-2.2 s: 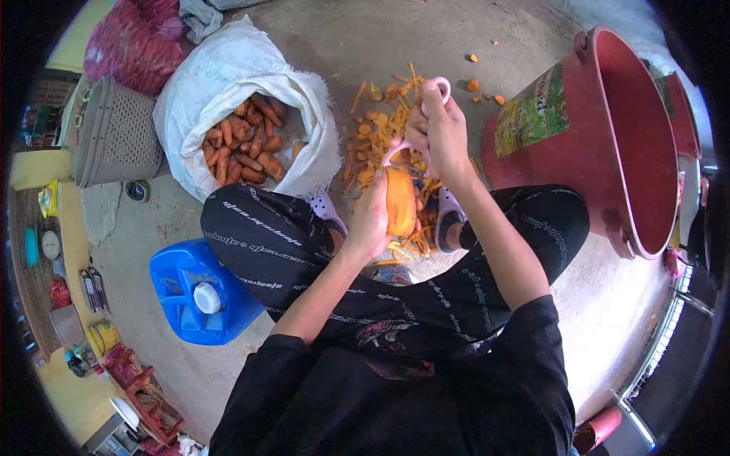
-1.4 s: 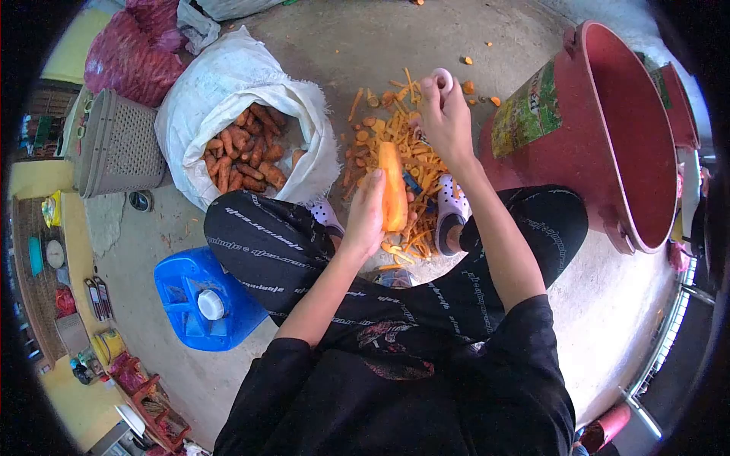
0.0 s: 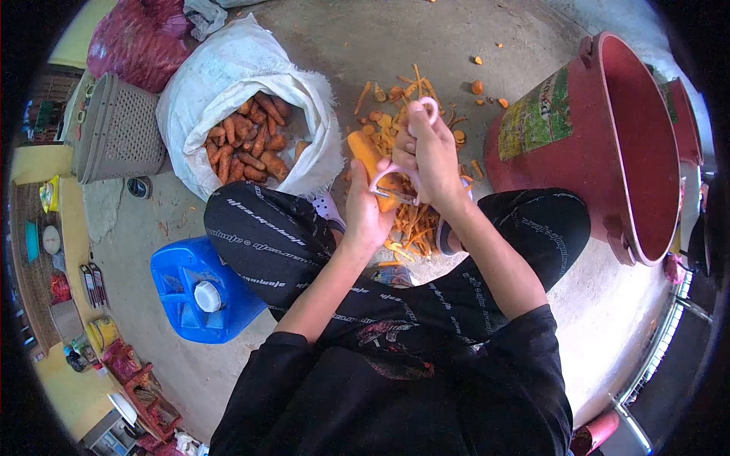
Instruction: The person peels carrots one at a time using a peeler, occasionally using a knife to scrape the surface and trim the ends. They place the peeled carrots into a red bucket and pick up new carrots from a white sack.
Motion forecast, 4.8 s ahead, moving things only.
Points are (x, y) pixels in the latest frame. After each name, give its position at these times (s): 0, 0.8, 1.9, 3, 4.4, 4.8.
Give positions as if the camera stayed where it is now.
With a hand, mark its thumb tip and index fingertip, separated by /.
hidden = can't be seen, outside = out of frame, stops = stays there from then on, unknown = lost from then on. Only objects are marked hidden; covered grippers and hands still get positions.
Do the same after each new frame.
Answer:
peeled carrot: (372, 166) (404, 191) (385, 163) (378, 172) (387, 178) (389, 172)
pink peeler: (406, 160) (428, 95) (411, 166) (422, 168) (435, 136) (415, 171)
left hand: (358, 159)/(383, 162) (389, 175)/(415, 183) (368, 161)/(395, 158) (359, 159)/(387, 158) (371, 154)/(401, 153) (371, 161)/(398, 165)
right hand: (412, 105)/(407, 123) (428, 67)/(426, 77) (416, 114)/(411, 134) (439, 115)/(418, 135) (457, 90)/(438, 107) (426, 118)/(415, 137)

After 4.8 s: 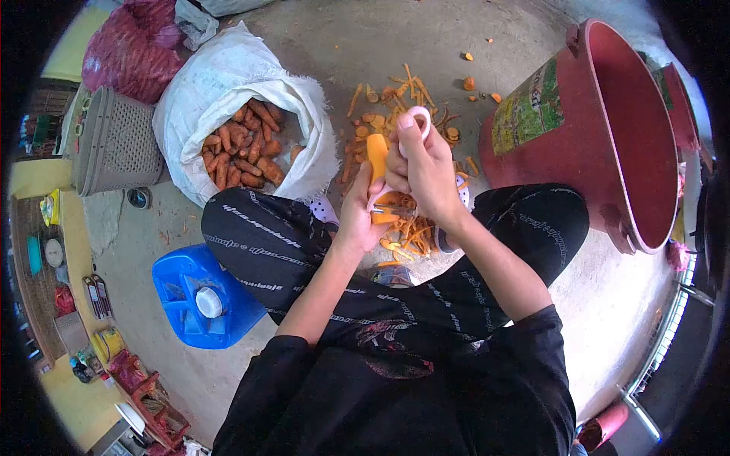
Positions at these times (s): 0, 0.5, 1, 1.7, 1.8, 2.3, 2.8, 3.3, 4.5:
peeled carrot: (379, 171) (386, 189) (378, 185) (383, 175) (383, 176) (387, 177) (368, 169) (365, 170) (362, 155)
pink peeler: (401, 169) (415, 100) (420, 107) (416, 116) (414, 125) (410, 139) (375, 126) stops
blue-handled knife: (414, 181) (414, 181) hidden hidden hidden hidden (406, 175) (401, 177) (421, 119)
left hand: (361, 161)/(388, 164) (372, 169)/(404, 163) (357, 162)/(394, 157) (372, 164)/(384, 157) (380, 166)/(383, 158) (389, 167)/(393, 164) (358, 155)/(370, 157) (364, 154)/(370, 154) (350, 131)/(376, 129)
right hand: (410, 116)/(401, 135) (408, 95)/(420, 97) (406, 109)/(417, 103) (404, 111)/(414, 111) (399, 118)/(410, 122) (412, 125)/(423, 126) (406, 170)/(415, 167) (393, 186)/(404, 181) (422, 129)/(422, 115)

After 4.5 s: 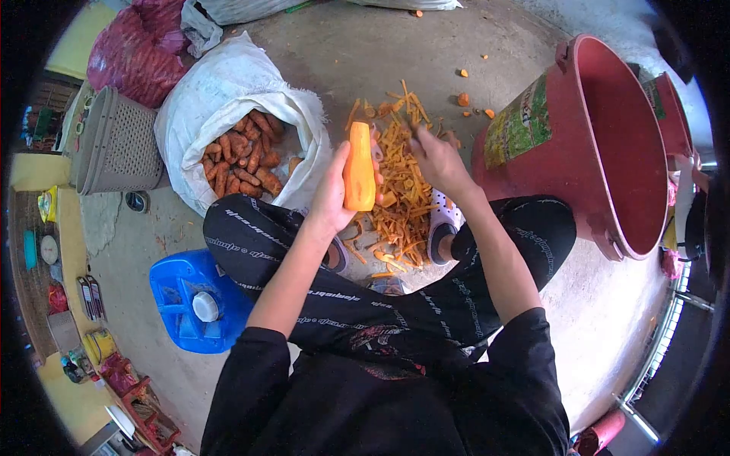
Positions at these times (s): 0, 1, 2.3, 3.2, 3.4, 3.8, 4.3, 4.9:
peeled carrot: (359, 168) (364, 184) (369, 192) (348, 168) (347, 166) (347, 170) (356, 176) (347, 162)
blue-handled knife: (415, 135) (383, 174) (393, 148) (379, 178) (379, 175) (376, 184) (378, 213) (405, 143)
left hand: (349, 145)/(372, 144) (380, 186)/(379, 185) (385, 197)/(385, 186) (330, 149)/(352, 151) (329, 148)/(352, 149) (329, 151)/(349, 154) (342, 151)/(366, 161) (329, 146)/(356, 141)
right hand: (416, 145)/(416, 131) (386, 177)/(403, 177) (379, 149)/(388, 164) (355, 215)/(395, 181) (357, 213)/(395, 179) (356, 215)/(391, 187) (358, 232)/(385, 207) (391, 152)/(415, 155)

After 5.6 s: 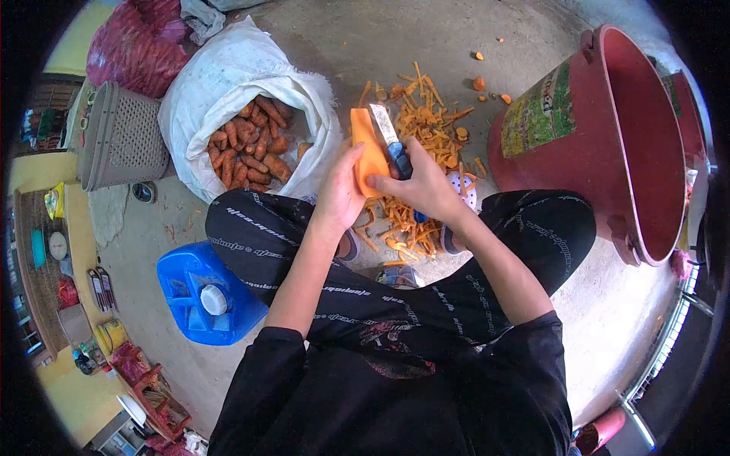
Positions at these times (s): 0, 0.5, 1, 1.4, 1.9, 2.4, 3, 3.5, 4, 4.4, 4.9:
peeled carrot: (368, 153) (366, 151) (364, 154) (371, 151) (363, 154) (370, 164) (372, 177) (372, 178) (374, 180) (373, 175) (380, 165)
blue-handled knife: (397, 154) (406, 152) (409, 150) (406, 152) (417, 142) (418, 137) (410, 148) (401, 166) (401, 173) (400, 172) (410, 161)
left hand: (359, 145)/(375, 134) (355, 142)/(373, 133) (349, 143)/(373, 132) (353, 141)/(372, 131) (345, 134)/(375, 134) (355, 141)/(382, 144) (361, 148)/(383, 152) (363, 159)/(383, 164) (364, 163)/(384, 168) (362, 156)/(385, 163) (364, 150)/(392, 165)
right hand: (372, 182)/(395, 159) (401, 172)/(389, 155) (401, 161)/(391, 148) (393, 162)/(388, 152) (412, 135)/(402, 135) (396, 150)/(418, 144) (379, 191)/(423, 151) (375, 196)/(411, 170) (375, 187)/(407, 182) (374, 180)/(401, 181) (386, 171)/(412, 171)

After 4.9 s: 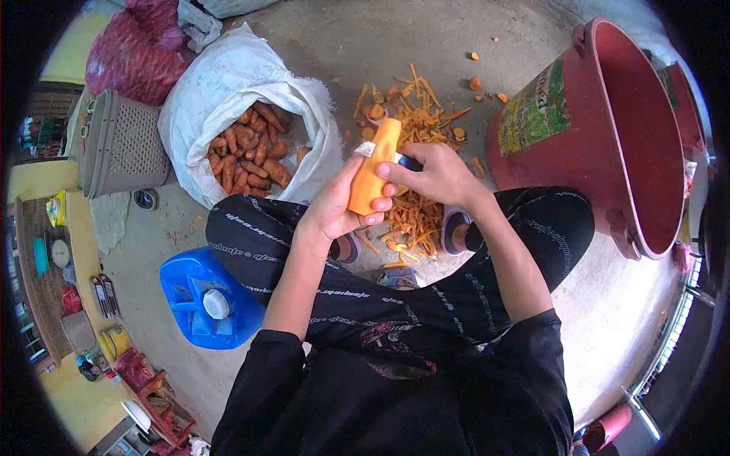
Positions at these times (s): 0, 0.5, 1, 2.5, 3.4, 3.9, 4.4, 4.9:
peeled carrot: (375, 166) (381, 172) (378, 158) (373, 156) (362, 158) (327, 146) (345, 154) (375, 178)
blue-handled knife: (405, 162) (404, 171) (397, 165) (393, 181) (383, 190) (399, 176) (415, 164) (427, 151)
left hand: (360, 152)/(388, 166) (362, 153)/(389, 171) (363, 155)/(387, 156) (351, 142)/(380, 141) (338, 137)/(365, 133) (296, 132)/(333, 123) (324, 135)/(360, 131) (372, 164)/(406, 171)
right hand: (381, 172)/(408, 172) (376, 180)/(412, 184) (375, 163)/(396, 181) (362, 211)/(402, 183) (357, 210)/(389, 187) (390, 168)/(398, 189) (409, 133)/(399, 150) (398, 130)/(403, 151)

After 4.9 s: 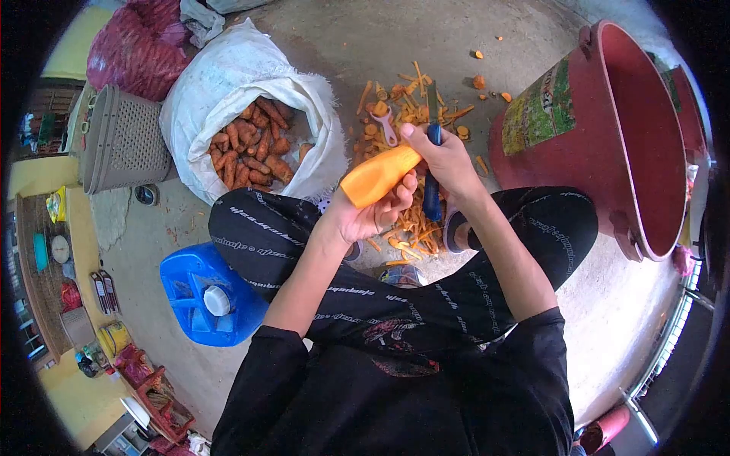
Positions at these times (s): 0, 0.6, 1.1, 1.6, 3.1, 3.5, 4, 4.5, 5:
peeled carrot: (381, 174) (392, 172) (401, 176) (400, 172) (404, 161) (409, 155) (418, 151) (417, 149) (405, 165)
blue-handled knife: (433, 148) (444, 138) (445, 146) (450, 140) (444, 143) (450, 141) (458, 139) (456, 137) (439, 145)
left hand: (378, 160)/(412, 168) (374, 157)/(411, 166) (394, 184)/(416, 199) (395, 176)/(414, 189) (383, 172)/(397, 154) (397, 163)/(401, 159) (384, 160)/(404, 157) (381, 159)/(402, 158) (410, 172)/(415, 164)
right hand: (405, 127)/(410, 148) (416, 122)/(418, 134) (454, 99)/(417, 115) (415, 137)/(414, 129) (415, 136)/(417, 147) (422, 128)/(428, 141) (435, 118)/(440, 135) (432, 110)/(432, 134) (418, 125)/(403, 142)

